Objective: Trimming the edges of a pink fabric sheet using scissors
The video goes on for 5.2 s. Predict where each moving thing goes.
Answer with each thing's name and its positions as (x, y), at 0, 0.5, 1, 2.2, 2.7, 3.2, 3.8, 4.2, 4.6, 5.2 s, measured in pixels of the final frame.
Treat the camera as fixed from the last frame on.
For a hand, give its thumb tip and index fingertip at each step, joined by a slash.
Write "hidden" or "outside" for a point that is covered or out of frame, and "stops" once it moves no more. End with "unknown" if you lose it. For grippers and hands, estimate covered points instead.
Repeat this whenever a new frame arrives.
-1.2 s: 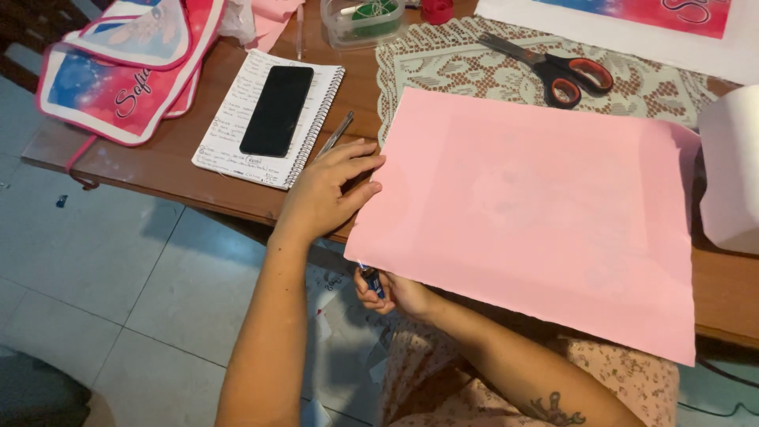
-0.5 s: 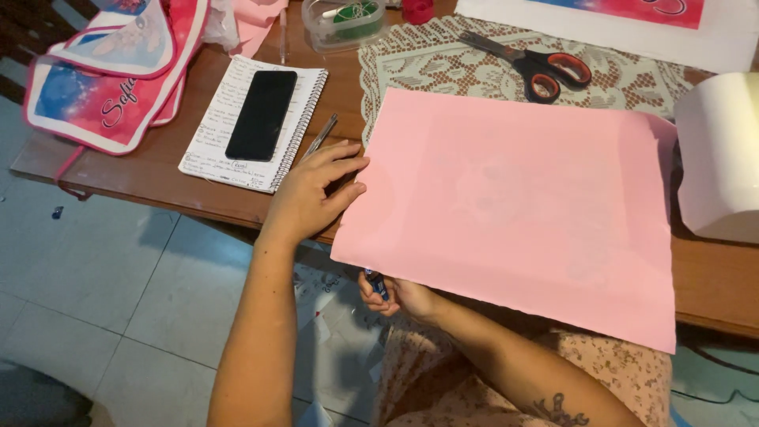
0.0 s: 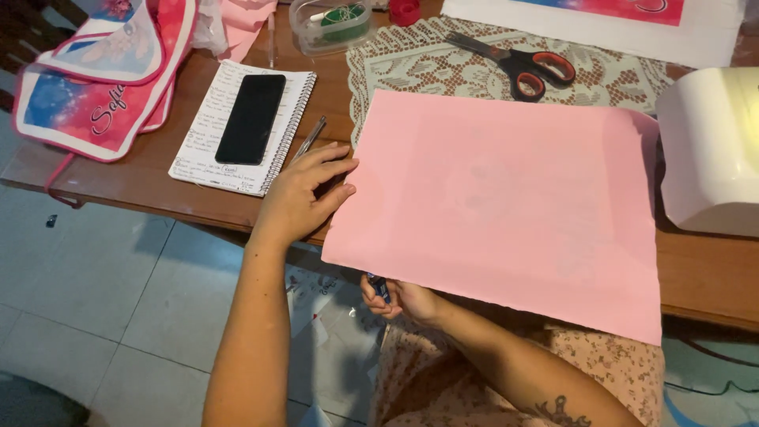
small blue lighter: (378, 287) (388, 290) (397, 293) (417, 297) (424, 299) (433, 301) (443, 302) (451, 303) (462, 305) (472, 308)
right hand: (383, 261)/(365, 293) (392, 264)/(373, 296) (401, 265)/(381, 299) (421, 273)/(405, 305) (432, 271)/(412, 307) (440, 275)/(420, 310) (451, 277)/(430, 311) (460, 276)/(437, 311) (472, 276)/(446, 313) (486, 281)/(459, 317)

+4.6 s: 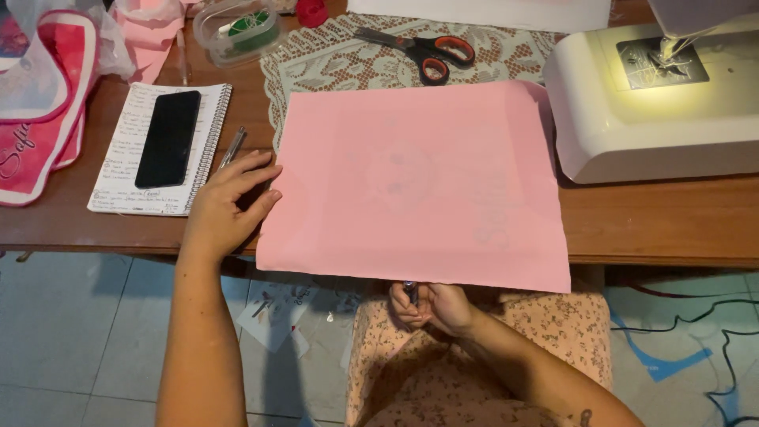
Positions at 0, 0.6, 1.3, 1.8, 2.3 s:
small blue lighter: (412, 292) (424, 293) (439, 296) (449, 298) (462, 298)
right hand: (417, 262)/(399, 302) (433, 265)/(413, 304) (440, 289)/(438, 312) (450, 290)/(448, 317) (463, 290)/(461, 317)

